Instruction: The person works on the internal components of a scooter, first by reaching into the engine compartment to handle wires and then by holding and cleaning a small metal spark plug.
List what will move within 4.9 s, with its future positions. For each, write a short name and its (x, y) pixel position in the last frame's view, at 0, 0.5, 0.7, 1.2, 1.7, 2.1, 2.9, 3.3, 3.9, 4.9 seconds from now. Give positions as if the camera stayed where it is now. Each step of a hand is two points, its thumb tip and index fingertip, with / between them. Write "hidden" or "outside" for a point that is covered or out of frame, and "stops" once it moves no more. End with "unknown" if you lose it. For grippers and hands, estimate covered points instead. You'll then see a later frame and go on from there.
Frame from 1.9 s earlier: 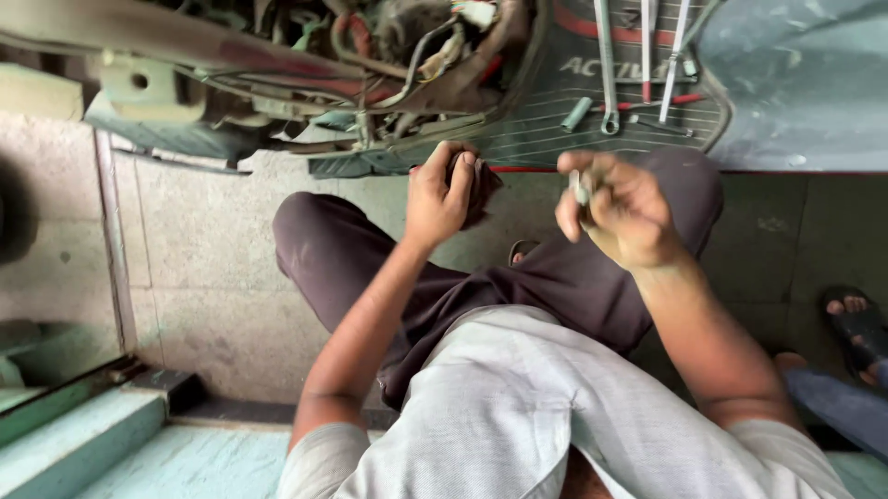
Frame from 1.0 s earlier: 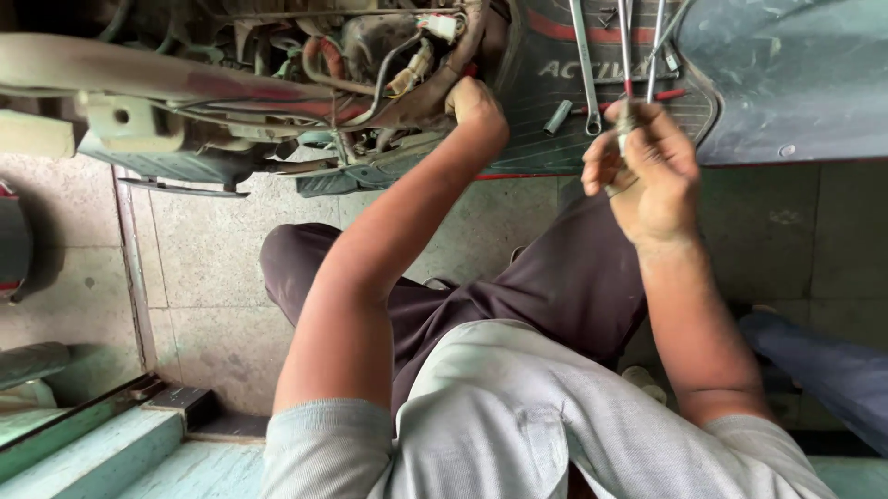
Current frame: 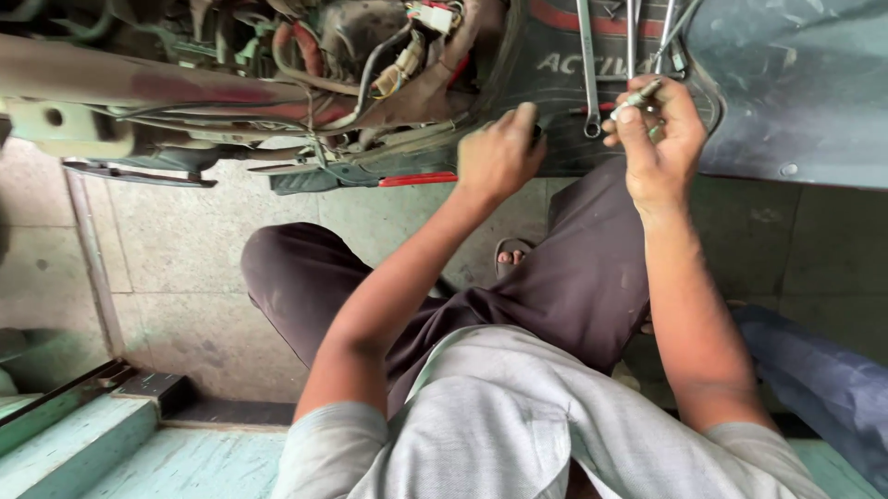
spark plug: (635, 100) (688, 120) (767, 139) (766, 191) (808, 256) (769, 324) (863, 270) outside (618, 221) (461, 199)
dark maroon rag: hidden (515, 189) (526, 174) (566, 226) hidden hidden (674, 154) (607, 201) (518, 264) (490, 257)
steel tube socket: (536, 133) (530, 132) (541, 121) (642, 171) (726, 212) (726, 212) (726, 212) (726, 212) (726, 212) hidden
steel tube socket: (679, 60) (679, 60) (679, 60) (679, 60) hidden hidden (724, 97) (646, 146) (539, 211) (454, 206)
left hand: (542, 139)/(528, 121) (542, 141)/(528, 132) (559, 118)/(542, 115) (590, 231)/(586, 211) (690, 73)/(686, 55) (678, 52)/(671, 44) (743, 115)/(748, 91) (693, 314)/(699, 287) (529, 215)/(540, 201) (447, 213)/(469, 195)
right hand: (623, 108)/(634, 87) (676, 124)/(690, 104) (764, 139)/(781, 121) (754, 192)/(766, 182) (801, 256)/(819, 245) (772, 323)/(782, 319) (858, 277)/(859, 263) outside (609, 233)/(620, 205) (455, 218)/(454, 185)

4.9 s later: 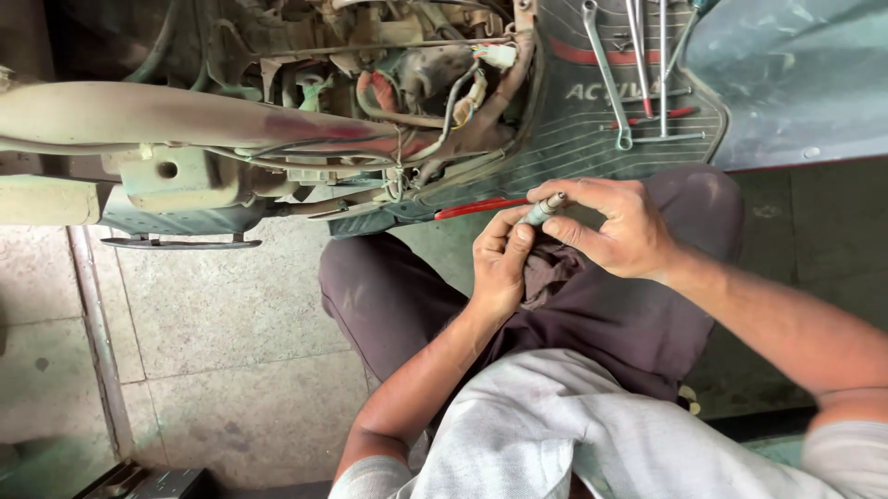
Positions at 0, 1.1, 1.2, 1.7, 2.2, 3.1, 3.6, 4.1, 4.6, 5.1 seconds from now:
spark plug: (554, 202) (537, 76) (537, 76) (543, 62) hidden hidden hidden hidden hidden hidden
dark maroon rag: (547, 272) (473, 288) stops
steel tube socket: (537, 215) (560, 68) (562, 67) (567, 57) hidden hidden hidden hidden hidden hidden
wire bundle with white connector: (495, 55) (495, 55) (495, 55) (495, 55) hidden hidden hidden hidden (494, 20) (490, 19)
left hand: (526, 224)/(540, 207) (570, 166)/(541, 88) (567, 167)/(531, 88) (547, 160)/(542, 127) unknown
right hand: (551, 220)/(544, 191) (550, 84)/(537, 75) (550, 82)/(536, 69) (557, 75)/(545, 72) (516, 107)/(509, 107) (492, 116)/(490, 117) (482, 102)/(480, 105) (489, 114)/(493, 118) (476, 97)/(472, 99) (495, 99)/(490, 99)

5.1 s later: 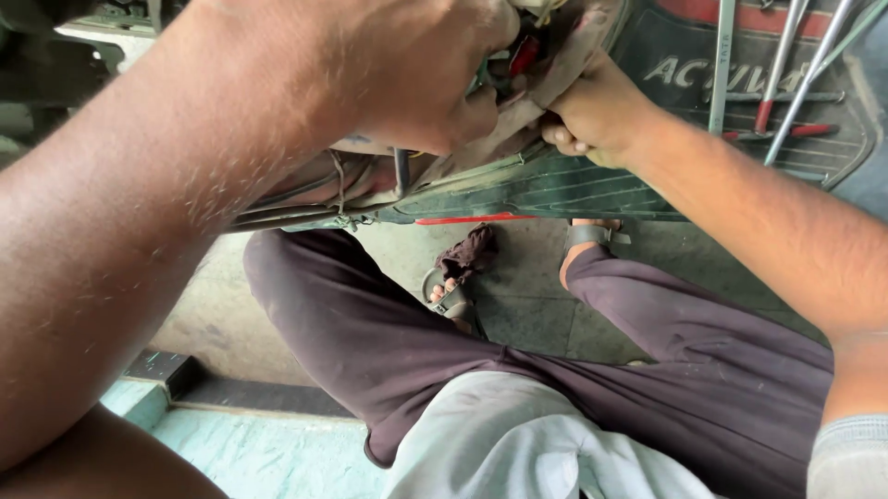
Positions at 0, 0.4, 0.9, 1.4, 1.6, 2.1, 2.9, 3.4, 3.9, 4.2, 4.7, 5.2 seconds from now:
spark plug: hidden hidden hidden (642, 88) (639, 91) (657, 82) (620, 96) (600, 103) (588, 116) (603, 111) (632, 100) (572, 136)
wire bundle with white connector: (530, 6) (535, 11) (527, 10) (522, 5) (511, 5) hidden hidden outside (511, 5) hidden hidden hidden
left hand: (489, 117)/(448, 46) (497, 114)/(454, 44) (488, 122)/(447, 57) (488, 129)/(459, 61) (479, 124)/(465, 61) (489, 112)/(480, 50) (460, 114)/(446, 46) (465, 113)/(467, 37) (470, 111)/(467, 30) (476, 119)/(467, 31) (471, 108)/(462, 44) (437, 105)/(427, 47)
right hand: (527, 86)/(520, 87) (522, 92)/(520, 113) (551, 103)/(559, 122) (684, 130)/(682, 113) (675, 144)/(688, 119) (679, 44)/(684, 57) (564, 87)/(566, 74) (606, 124)/(607, 109) (597, 125)/(582, 142) (557, 106)/(564, 87) (647, 107)/(660, 96) (599, 144)/(611, 138)

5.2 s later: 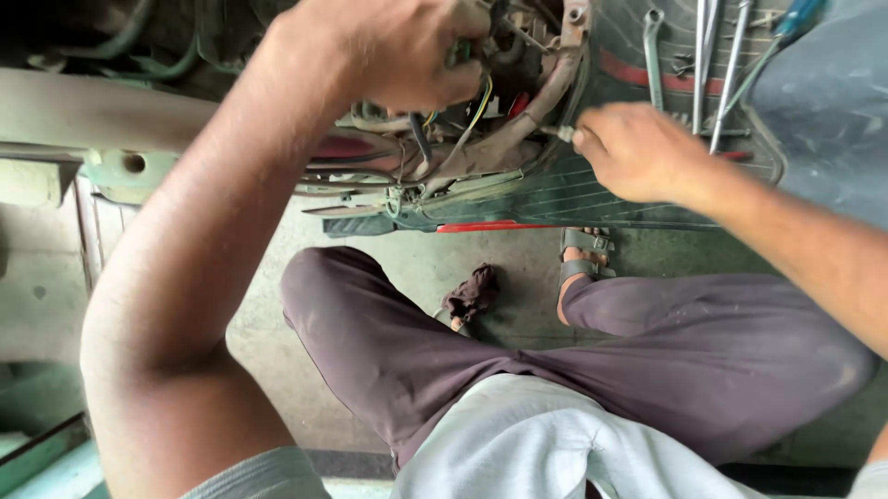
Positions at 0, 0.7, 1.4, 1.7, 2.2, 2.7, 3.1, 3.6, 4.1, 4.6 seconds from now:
steel tube socket: hidden (636, 135) (636, 135) (636, 135) (636, 135) (636, 135) (636, 135) (636, 135) (636, 132) (550, 118)
left hand: (480, 74)/(472, 44) (455, 120)/(456, 107) (491, 103)/(486, 102) (490, 99)/(484, 100) (503, 109)/(496, 110) (517, 130)/(507, 125) (517, 90)/(502, 99) (528, 119)/(495, 105) (510, 99)/(498, 94) (504, 85)/(491, 89)
right hand: (582, 135)/(590, 135) (526, 134)/(523, 118) (514, 137)/(512, 136) (513, 137)/(510, 136) (598, 100)/(577, 89) unknown

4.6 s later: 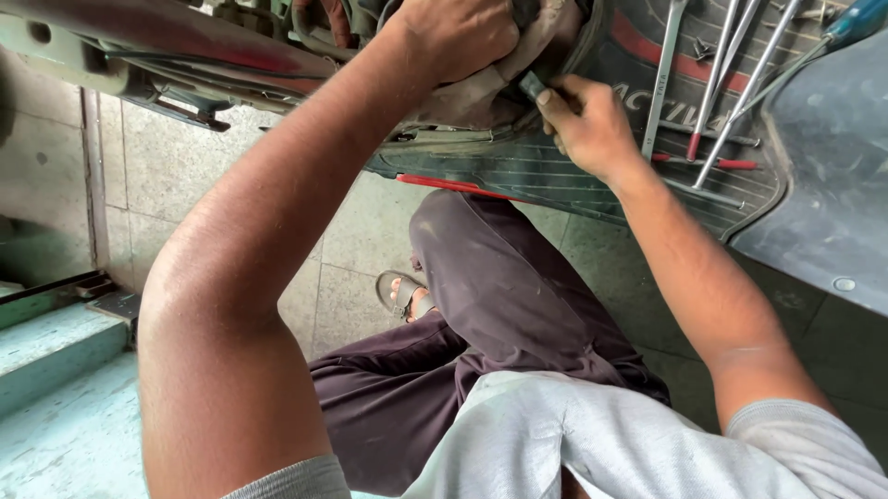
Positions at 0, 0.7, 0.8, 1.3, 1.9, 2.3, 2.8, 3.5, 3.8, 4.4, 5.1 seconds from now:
steel tube socket: (534, 87) (523, 87) (518, 90) (518, 85) (519, 89) (517, 90) (511, 86) hidden hidden hidden hidden
left hand: (488, 40)/(473, 42) (480, 32)/(462, 40) (477, 36)/(463, 42) (486, 39)/(486, 38) (496, 40)/(487, 33) (479, 36)/(496, 35) (482, 37)/(495, 22) unknown
right hand: (538, 96)/(540, 109) (531, 95)/(532, 106) (524, 97)/(519, 93) (525, 84)/(517, 83) (525, 93)/(519, 91) (524, 105)/(528, 93) (516, 87)/(510, 82) (490, 78)/(485, 70) (491, 65)/(485, 69) (498, 64)/(495, 60) (494, 64)/(490, 65)

